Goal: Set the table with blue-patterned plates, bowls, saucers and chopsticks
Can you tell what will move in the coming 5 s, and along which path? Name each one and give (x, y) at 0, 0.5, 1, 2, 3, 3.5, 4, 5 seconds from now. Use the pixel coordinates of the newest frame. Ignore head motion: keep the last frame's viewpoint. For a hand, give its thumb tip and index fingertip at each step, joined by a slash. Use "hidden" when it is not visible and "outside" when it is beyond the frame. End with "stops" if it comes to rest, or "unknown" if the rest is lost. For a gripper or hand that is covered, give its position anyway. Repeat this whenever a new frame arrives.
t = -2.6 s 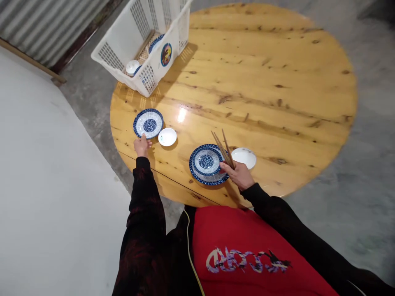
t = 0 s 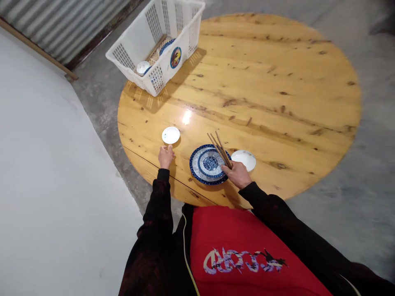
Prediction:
blue-patterned plate: (210, 164) (210, 164) (210, 164) (210, 164) (210, 163) (210, 165) (211, 168) (389, 225)
blue-patterned plate: (210, 169) (210, 169) (210, 169) (210, 169) (211, 166) (210, 168) (211, 170) (375, 226)
blue-patterned bowl: (211, 162) (212, 163) (212, 163) (212, 163) (211, 162) (211, 163) (212, 166) (378, 223)
small white saucer: (171, 135) (172, 129) (224, 146) (235, 179) (239, 164) (241, 158) (240, 160) outside
small white saucer: (243, 160) (242, 159) (242, 164) (240, 178) (242, 162) (243, 156) (242, 158) outside
bunch of wooden chopsticks: (222, 152) (257, 153) (258, 157) (262, 168) (256, 165) (254, 164) (252, 164) outside
left hand: (171, 145)/(170, 148) (168, 138)/(170, 138) (209, 148)/(209, 154) (222, 181)/(225, 186) (197, 167)/(196, 168) (197, 165)/(197, 169) (198, 166)/(197, 172) (381, 221)/(362, 217)
right hand: (220, 164)/(226, 171) (250, 164)/(253, 169) unknown

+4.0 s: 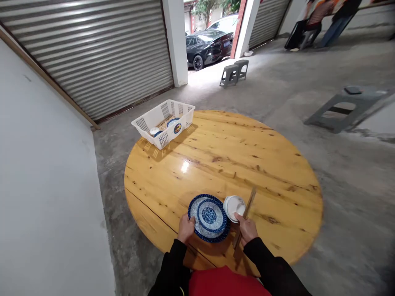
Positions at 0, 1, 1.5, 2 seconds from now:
blue-patterned plate: (209, 218) outside outside outside
blue-patterned plate: (209, 221) outside outside outside
blue-patterned bowl: (210, 215) outside outside outside
small white saucer: (234, 210) (375, 224) outside outside
small white saucer: (235, 208) (384, 222) outside outside
bunch of wooden chopsticks: (246, 215) outside outside outside
left hand: (196, 214)/(195, 221) (375, 288)/(366, 289) outside (382, 152)/(379, 158)

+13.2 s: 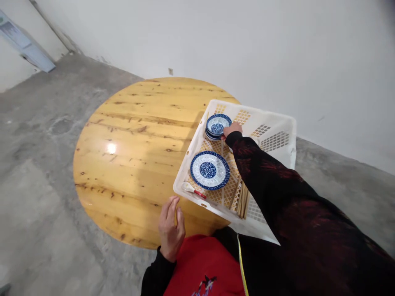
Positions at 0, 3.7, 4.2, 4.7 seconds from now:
blue-patterned plate: (209, 170) (116, 205) (128, 200) (127, 191)
left hand: (176, 209)/(179, 199) (101, 200)/(109, 194) unknown
right hand: (225, 129)/(227, 129) (136, 205)/(136, 204) (141, 206)/(142, 203) (140, 198)/(141, 196)

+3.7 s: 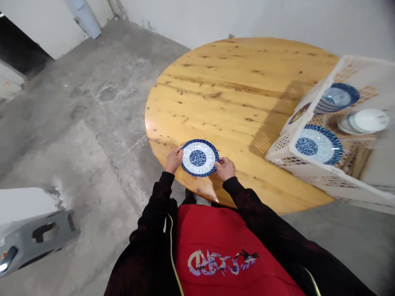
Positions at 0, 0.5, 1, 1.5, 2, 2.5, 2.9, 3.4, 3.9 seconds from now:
blue-patterned plate: (199, 158) (200, 158) (201, 149) (202, 145) (201, 145) (201, 144) (201, 142) (207, 142) (205, 144)
right hand: (215, 163)/(216, 162) (214, 166)/(213, 165) (213, 159)/(213, 158) (215, 154)/(215, 153) (213, 155)/(214, 154) (212, 153)/(213, 152) (223, 161)/(226, 162) (297, 153)/(292, 152) outside

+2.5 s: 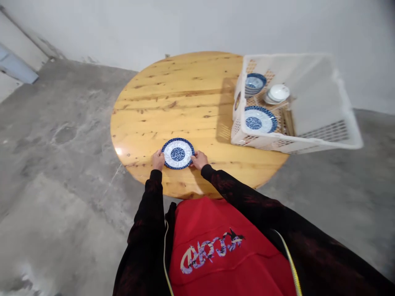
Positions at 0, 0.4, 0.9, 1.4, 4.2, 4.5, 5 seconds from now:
blue-patterned bowl: (255, 82) (255, 82) (255, 82) (255, 82) (184, 153) (180, 152) (179, 149)
left hand: (164, 153)/(168, 151) (164, 152)/(167, 152) (167, 149)/(169, 148) (191, 115)/(186, 116) (172, 153)/(173, 154) (172, 149)/(170, 152) (235, 108)/(232, 106)
right hand: (190, 158)/(191, 157) (202, 162)/(205, 162) (249, 136)/(246, 136) (302, 86)/(301, 87) unknown

